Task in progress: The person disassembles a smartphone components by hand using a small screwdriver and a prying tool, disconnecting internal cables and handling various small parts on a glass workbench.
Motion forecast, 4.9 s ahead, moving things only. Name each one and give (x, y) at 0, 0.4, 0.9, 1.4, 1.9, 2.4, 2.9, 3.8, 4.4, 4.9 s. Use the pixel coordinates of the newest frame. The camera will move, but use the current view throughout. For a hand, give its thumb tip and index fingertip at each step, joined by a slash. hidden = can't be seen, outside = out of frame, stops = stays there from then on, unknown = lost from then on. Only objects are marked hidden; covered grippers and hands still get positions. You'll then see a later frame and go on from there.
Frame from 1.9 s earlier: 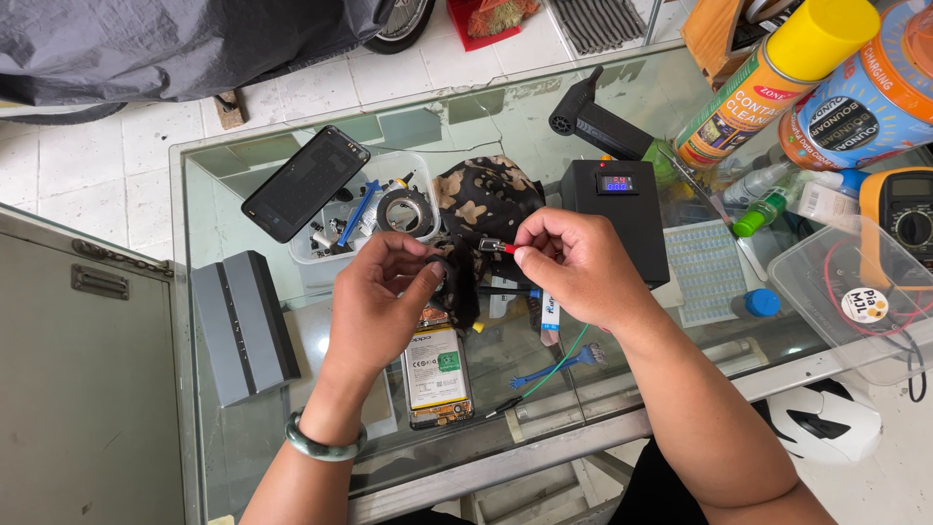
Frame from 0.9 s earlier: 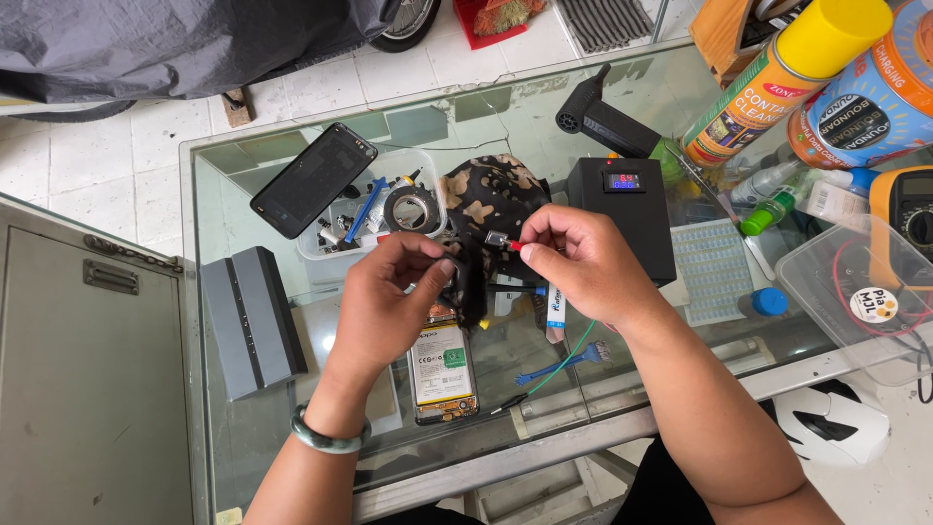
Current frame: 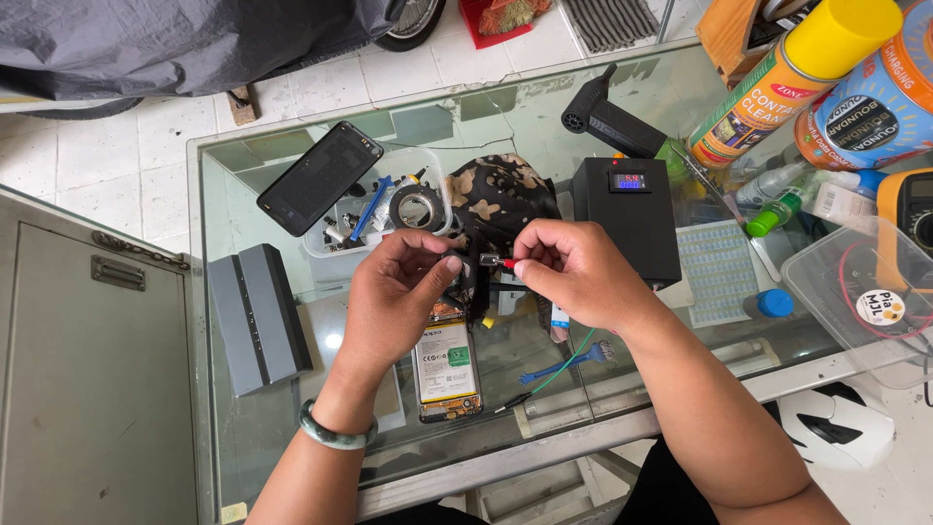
small silver phone speaker: (488, 260) (484, 264) (494, 234) (486, 239) (486, 237) (495, 233) (476, 235) (496, 240) (504, 240) (506, 242)
red alligator clip lead: (507, 264) (505, 268) (512, 242) (499, 255) (493, 256) (494, 255) (480, 251) (494, 256) (499, 257) (502, 258)
green lead with black clip: (516, 400) (516, 400) (516, 400) (516, 400) (516, 400) (516, 400) (504, 411) (554, 248) (540, 258) (547, 249)
left hand: (453, 263)/(442, 251) (468, 271)/(455, 255) (447, 276)/(460, 263) (470, 270)/(470, 265) (488, 275)/(475, 262) (486, 268)/(491, 264) (482, 268)/(487, 272) (485, 273)/(489, 267) (493, 274)/(493, 272) (497, 274)/(496, 272)
right hand: (525, 266)/(518, 270) (520, 271)/(514, 275) (521, 250)/(518, 240) (511, 275)/(505, 263) (493, 281)/(491, 266) (501, 276)/(498, 261) (525, 404)/(517, 400) (568, 254)/(561, 253) (547, 273)/(542, 262) (557, 263)/(548, 258)

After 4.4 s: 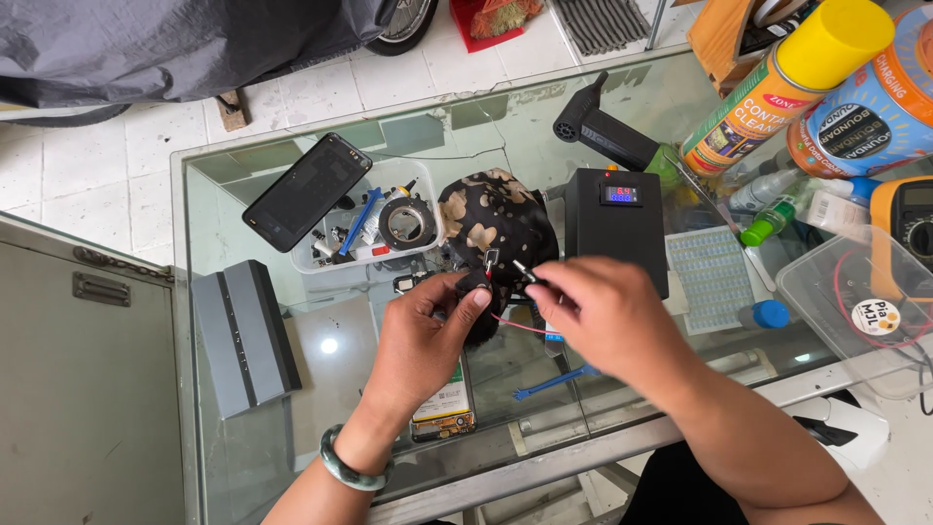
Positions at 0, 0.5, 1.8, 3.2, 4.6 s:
small silver phone speaker: (493, 255) (495, 257) (509, 274) (499, 269) (493, 267)
red alligator clip lead: (488, 273) (491, 273) (503, 290) (494, 285) (491, 283)
left hand: (481, 291)/(483, 287) (486, 291)/(485, 288) (498, 303)/(495, 300) (489, 303)/(487, 296) (488, 298)/(487, 292)

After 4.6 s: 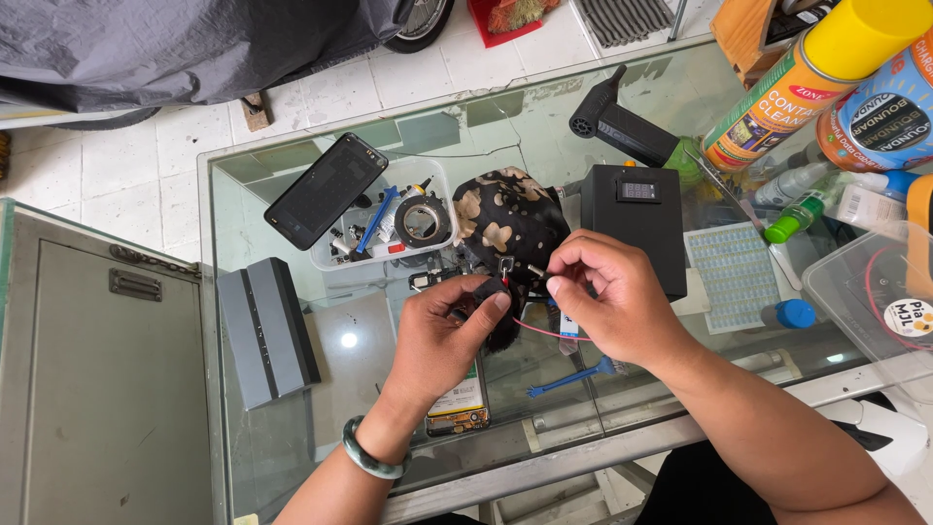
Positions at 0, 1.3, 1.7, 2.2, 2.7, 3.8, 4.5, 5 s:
small silver phone speaker: (506, 265) (522, 276) (522, 275) (510, 272) (506, 270) (511, 275) hidden hidden
red alligator clip lead: (504, 281) (517, 292) (517, 291) (506, 286) (506, 284) (512, 287) (525, 295) (518, 285)
green lead with black clip: (544, 274) (542, 281) (543, 278) (552, 283) (531, 366) (514, 405) stops
left hand: (502, 296)/(500, 290) (514, 306)/(510, 300) (513, 304)/(509, 296) (501, 294)/(499, 282) (502, 294)/(502, 281) (502, 295)/(503, 287) (454, 282)/(458, 258) (470, 283)/(480, 271)
right hand: (552, 277)/(545, 278) (551, 282)/(546, 286) (550, 280)/(552, 285) (560, 278)/(561, 287) (532, 376)/(546, 359) (518, 300)/(512, 282) (526, 305)/(526, 300) (524, 292)/(530, 293)

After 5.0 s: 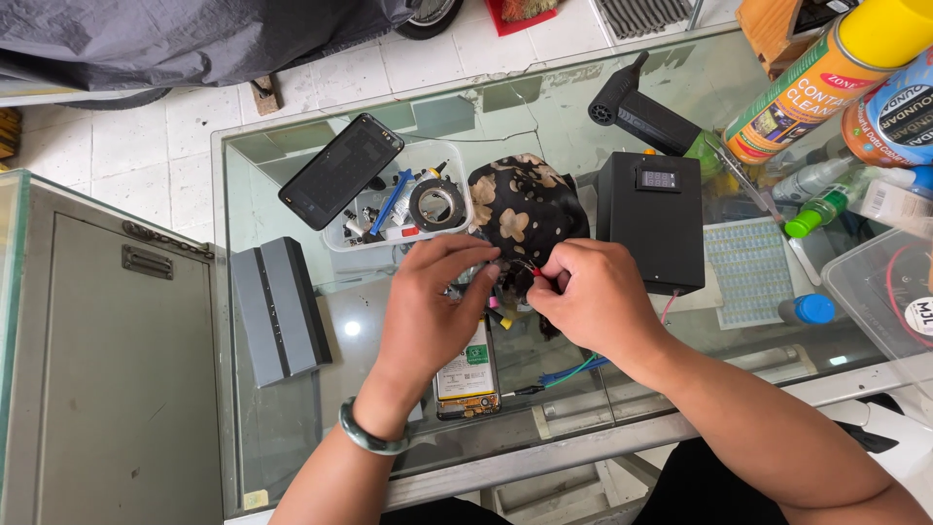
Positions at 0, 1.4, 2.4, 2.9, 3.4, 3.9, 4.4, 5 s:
red alligator clip lead: (535, 271) (546, 260) (540, 277) (541, 279) (509, 335) stops
black and tan patterned cloth: (526, 216) (527, 218) (527, 227) (526, 227) (526, 240) stops
left hand: (489, 266)/(500, 254) (504, 252)/(514, 239) (503, 255)/(512, 253) (495, 258)/(497, 248) (497, 266)/(492, 254) stops
right hand: (541, 278)/(547, 280) (551, 268)/(559, 270) (547, 281)/(558, 286) (548, 264)/(544, 270) (610, 213)/(596, 217) (604, 180)/(630, 156) (604, 183)/(619, 157) (618, 178)/(654, 137)

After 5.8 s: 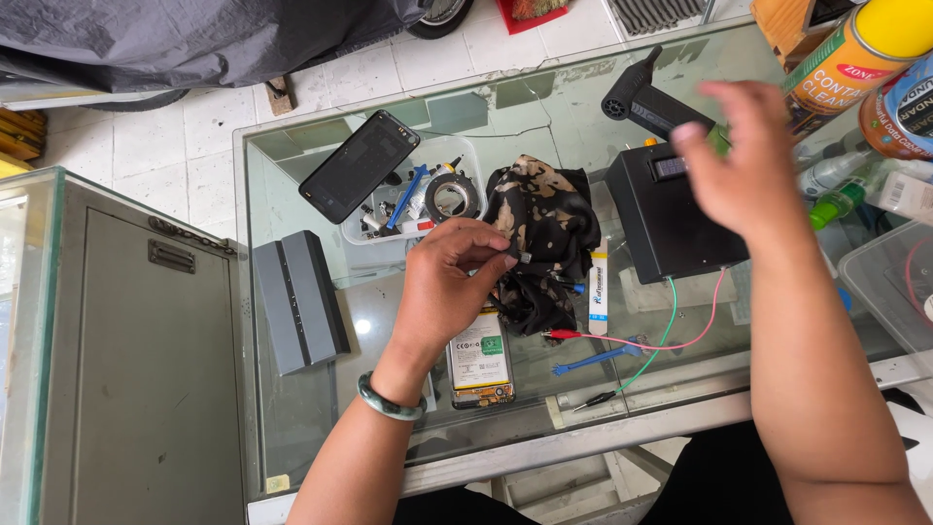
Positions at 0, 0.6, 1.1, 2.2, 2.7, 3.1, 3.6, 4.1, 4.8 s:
red alligator clip lead: (561, 334) (561, 334) (561, 334) (614, 337) (718, 170) (753, 185) (741, 191) (631, 337) (709, 319)
green lead with black clip: (598, 398) (598, 398) (598, 398) (637, 349) (697, 251) (750, 164) (733, 264) (716, 359) (801, 324)
small blue brush: (598, 357) (598, 357) (598, 357) (603, 341) (591, 315) stops
right hand: (686, 130)/(701, 86) (651, 206)/(680, 141) (566, 245)/(557, 241) (683, 351)/(667, 325) (768, 244)/(770, 227) (751, 199)/(764, 192) (741, 252)/(744, 243) (756, 337)/(707, 325) (759, 287)/(730, 296)

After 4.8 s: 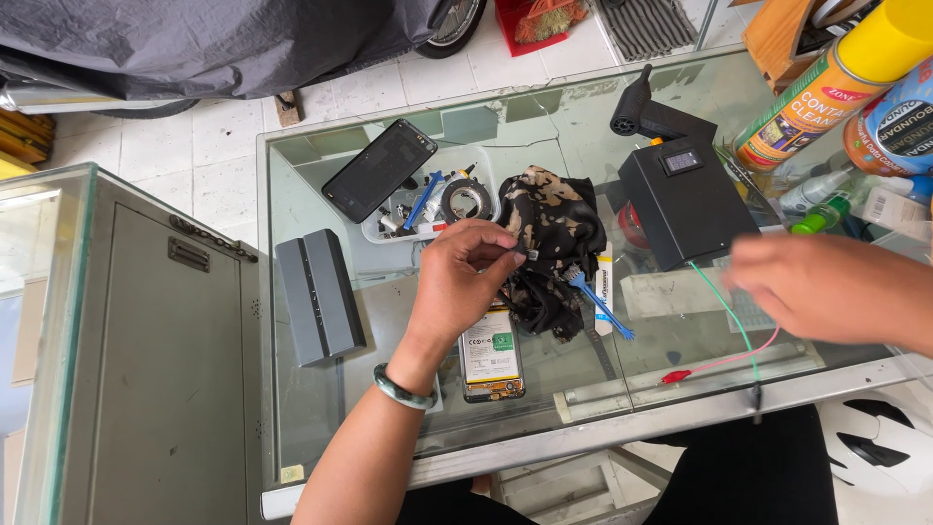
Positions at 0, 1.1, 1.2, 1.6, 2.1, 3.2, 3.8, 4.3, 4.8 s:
small silver phone speaker: (532, 255) (535, 255) (533, 252) (537, 254) (546, 246) (544, 260) (570, 260) (571, 291) (573, 301)
black and tan patterned cloth: (550, 242) (545, 237) (543, 233) (550, 231) (550, 231) (548, 228) (551, 226) (546, 209) (546, 209)
left hand: (519, 256)/(515, 247) (519, 255)/(513, 243) (517, 254)/(511, 242) (522, 252)/(512, 241) (516, 244)/(513, 235) (538, 258)/(534, 243) (522, 237)/(528, 226) (567, 305)/(566, 273) (574, 314)/(568, 284)
right hand: (757, 285)/(729, 295) (574, 246)/(566, 242) (548, 249)/(540, 251) (549, 253)/(540, 261) (561, 247)/(552, 252) (551, 252)/(547, 267) (583, 257)/(581, 271) (585, 287)/(585, 300) (590, 297)/(581, 308)

